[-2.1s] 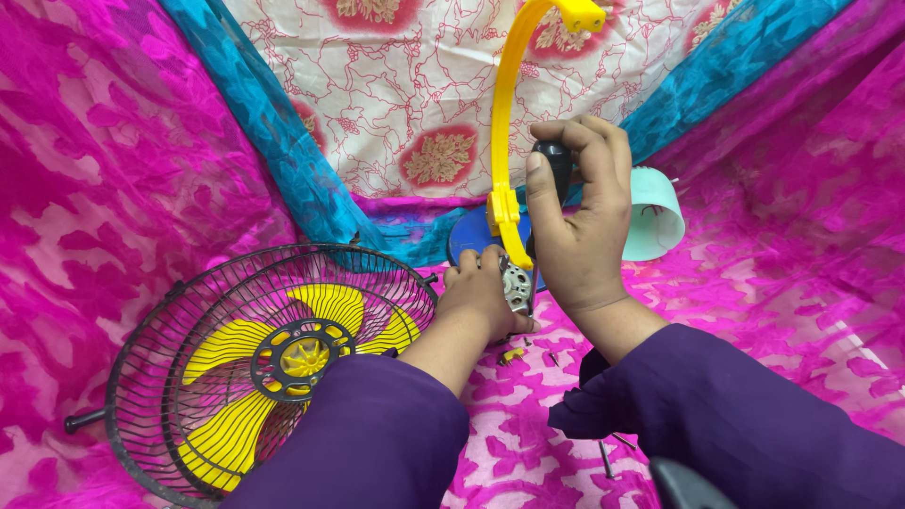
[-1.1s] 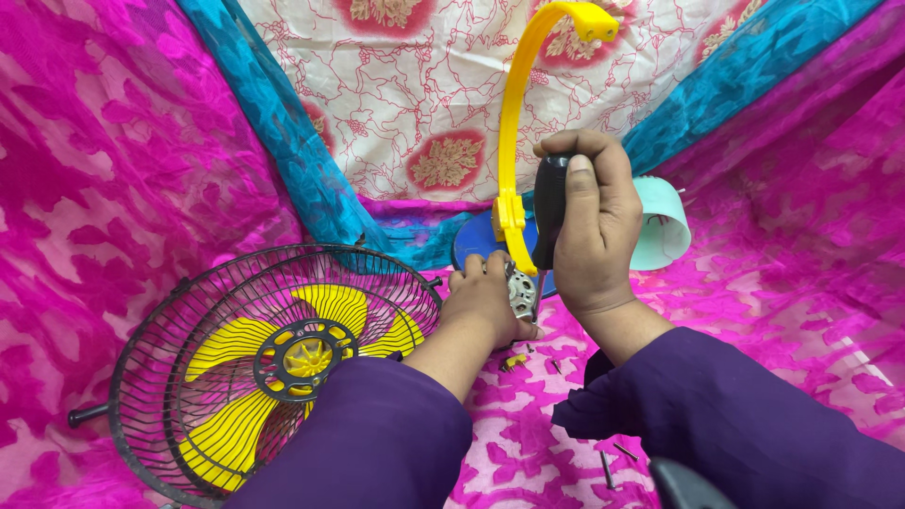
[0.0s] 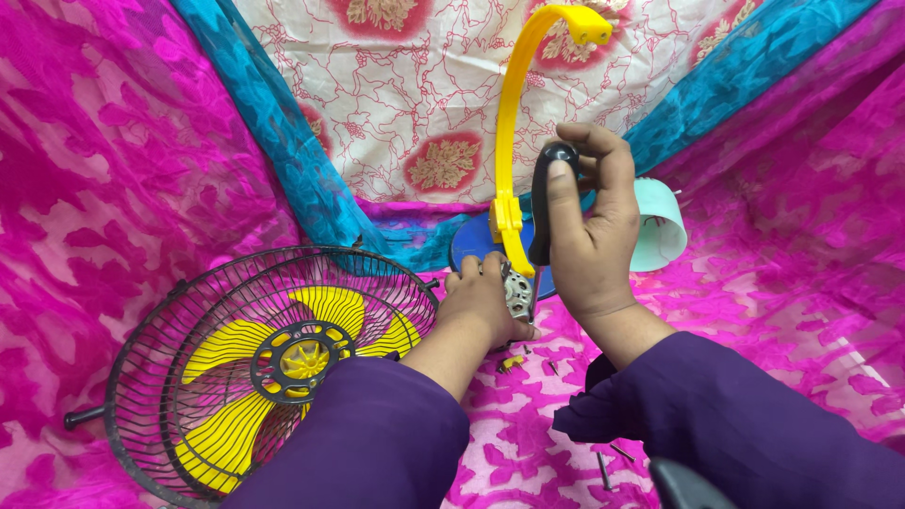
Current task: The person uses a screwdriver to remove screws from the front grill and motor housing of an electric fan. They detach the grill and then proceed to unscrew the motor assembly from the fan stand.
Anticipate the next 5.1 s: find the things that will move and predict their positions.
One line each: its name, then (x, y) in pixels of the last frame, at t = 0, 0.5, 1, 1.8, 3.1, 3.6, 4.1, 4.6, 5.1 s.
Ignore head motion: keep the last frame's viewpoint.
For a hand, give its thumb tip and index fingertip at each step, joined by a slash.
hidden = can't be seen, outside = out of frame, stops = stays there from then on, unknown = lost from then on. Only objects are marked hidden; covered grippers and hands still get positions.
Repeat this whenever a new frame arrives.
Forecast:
black-handled screwdriver: (544, 226) (545, 227) (543, 226) (543, 223) (540, 226) (551, 233) (556, 234) (568, 235) (565, 241)
right hand: (558, 167)/(565, 137) (565, 169)/(564, 135) (543, 180)/(563, 143) (543, 185)/(567, 138) (532, 184)/(558, 138) (553, 185)/(574, 149) (568, 163)/(577, 147) (595, 170)/(590, 150) (591, 176)/(598, 157)

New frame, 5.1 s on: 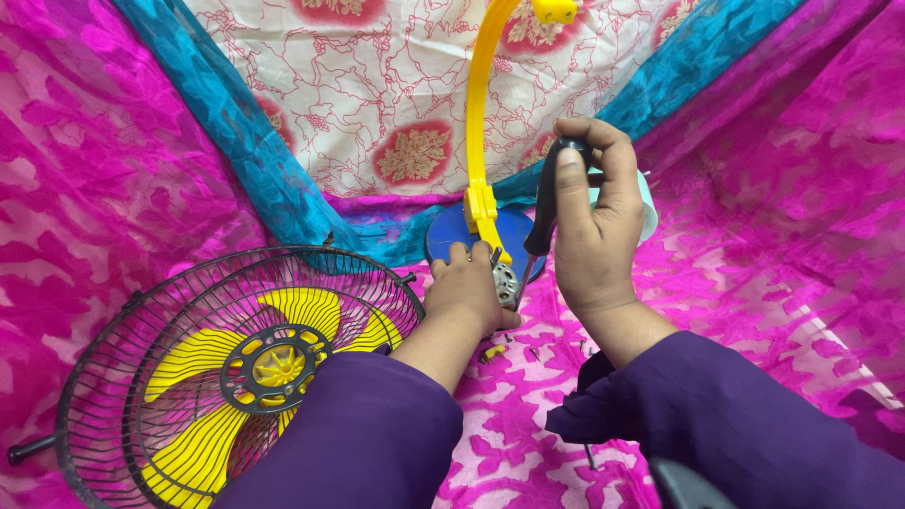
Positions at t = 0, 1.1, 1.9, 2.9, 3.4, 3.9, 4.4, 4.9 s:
black-handled screwdriver: (543, 223) (550, 222) (573, 230) (562, 220) (587, 205) (592, 213) (567, 222) (560, 225)
right hand: (565, 155)/(570, 136) (580, 158)/(569, 135) (544, 212)/(595, 161) (573, 160)/(568, 134) (546, 166)/(573, 133) (548, 169)/(576, 133) (549, 162)/(579, 128) (578, 164)/(582, 139)

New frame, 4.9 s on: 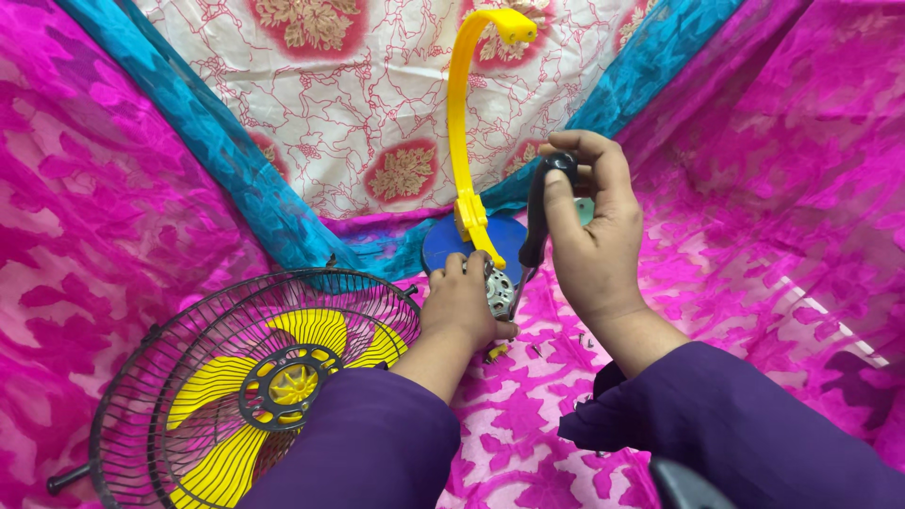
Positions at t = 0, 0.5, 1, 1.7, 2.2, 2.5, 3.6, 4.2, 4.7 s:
black-handled screwdriver: (536, 233) (532, 240) (600, 250) (585, 327) (594, 314) stops
long silver screw: hidden hidden hidden hidden hidden hidden (560, 337) (583, 378) (583, 378)
left hand: (514, 337)/(482, 253) (504, 349)/(483, 258) (517, 333)/(469, 256) (510, 346)/(477, 255) (505, 345)/(473, 256) (506, 345)/(475, 257) (528, 336)/(471, 256) (530, 321)/(466, 257) (516, 335)/(488, 266)
right hand: (550, 175)/(551, 152) (547, 176)/(545, 154) (670, 196)/(665, 178) (617, 286)/(621, 270) (522, 318)/(512, 324) (517, 316)/(512, 319) (555, 344)/(558, 332) (613, 295)/(627, 284) (616, 273)/(619, 282)

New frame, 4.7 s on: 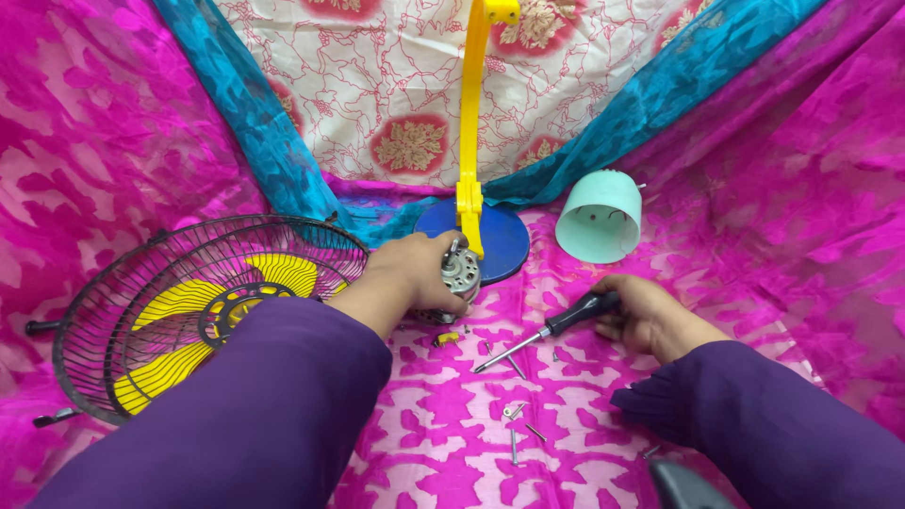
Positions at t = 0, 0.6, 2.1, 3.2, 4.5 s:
black-handled screwdriver: (554, 325) (630, 240) (611, 256) (582, 240) (577, 234)
metal fan motor: (457, 273) (490, 292) (509, 289) (514, 284) (515, 286)
left hand: (463, 317)/(457, 246) (465, 332)/(517, 261) (515, 331)/(511, 254) (527, 322)/(507, 261) (521, 323)/(513, 255)
right hand: (594, 285)/(597, 296) (702, 193)/(719, 179) (633, 214)/(643, 170) (623, 190)/(638, 173) (608, 189)/(615, 165)

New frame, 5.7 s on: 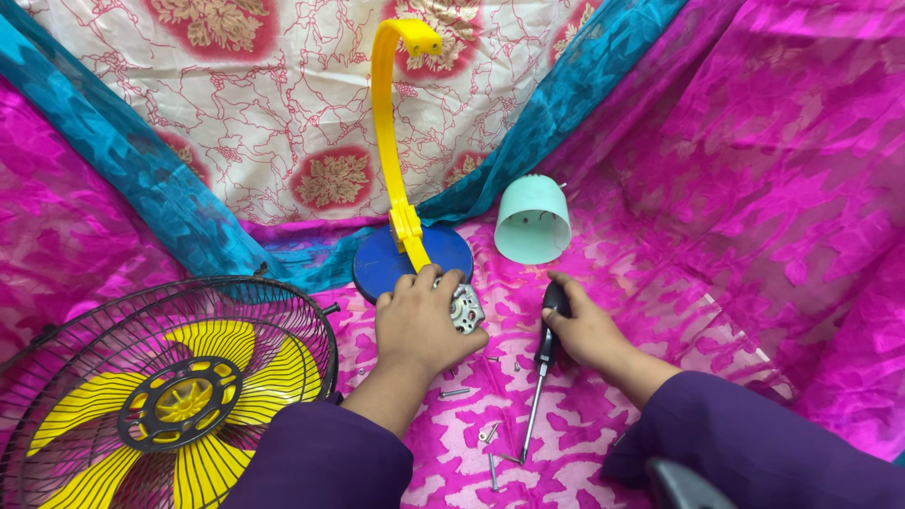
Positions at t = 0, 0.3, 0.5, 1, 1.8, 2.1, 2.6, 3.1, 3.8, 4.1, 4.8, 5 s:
metal fan motor: (461, 308) (454, 308) (451, 310) (450, 312) (415, 304) stops
left hand: (481, 337)/(459, 270) (472, 339)/(449, 277) (469, 336)/(447, 274) (473, 343)/(446, 276) (442, 317)/(404, 275) stops
right hand: (546, 312)/(553, 274) (524, 319)/(531, 274) (481, 329)/(482, 315) (483, 348)/(471, 353) (466, 343)/(452, 326) (458, 377)/(455, 321) (466, 374)/(450, 344) (463, 368)/(459, 325) (459, 360)/(454, 326) stops

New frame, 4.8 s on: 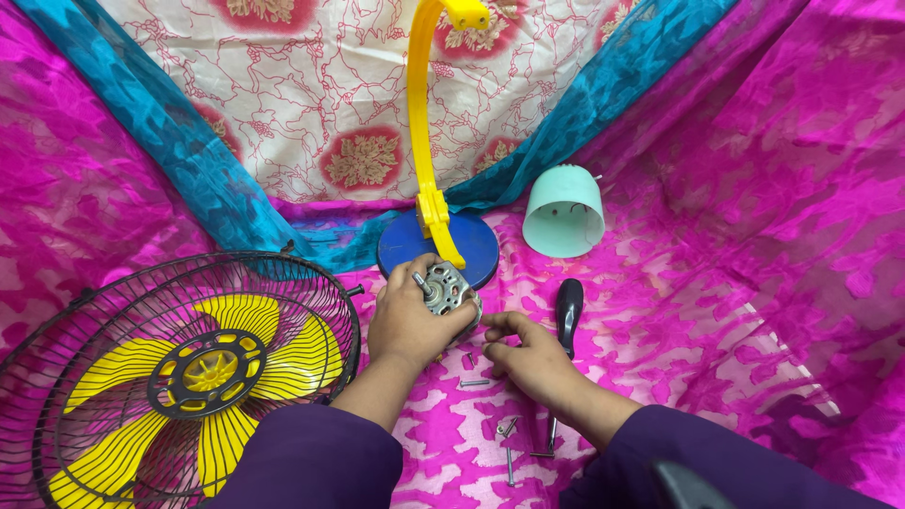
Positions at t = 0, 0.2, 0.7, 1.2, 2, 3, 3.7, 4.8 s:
metal fan motor: (447, 293) (448, 293) (446, 292) (447, 292) (449, 295) (450, 294) (448, 293) (466, 298)
long silver screw: hidden hidden hidden hidden (481, 314) (477, 306) (474, 299) (509, 308)
left hand: (473, 307)/(435, 260) (473, 306)/(435, 260) (471, 306)/(433, 261) (473, 307)/(433, 261) (474, 314)/(435, 261) (478, 318)/(435, 256) (477, 321)/(435, 260) (484, 341)/(463, 266)
right hand: (486, 352)/(484, 315) (486, 354)/(487, 311) (485, 347)/(484, 314) (486, 347)/(485, 315) (492, 309)/(483, 314) (484, 300)/(481, 310) (474, 307)/(482, 298) (505, 316)/(509, 300)

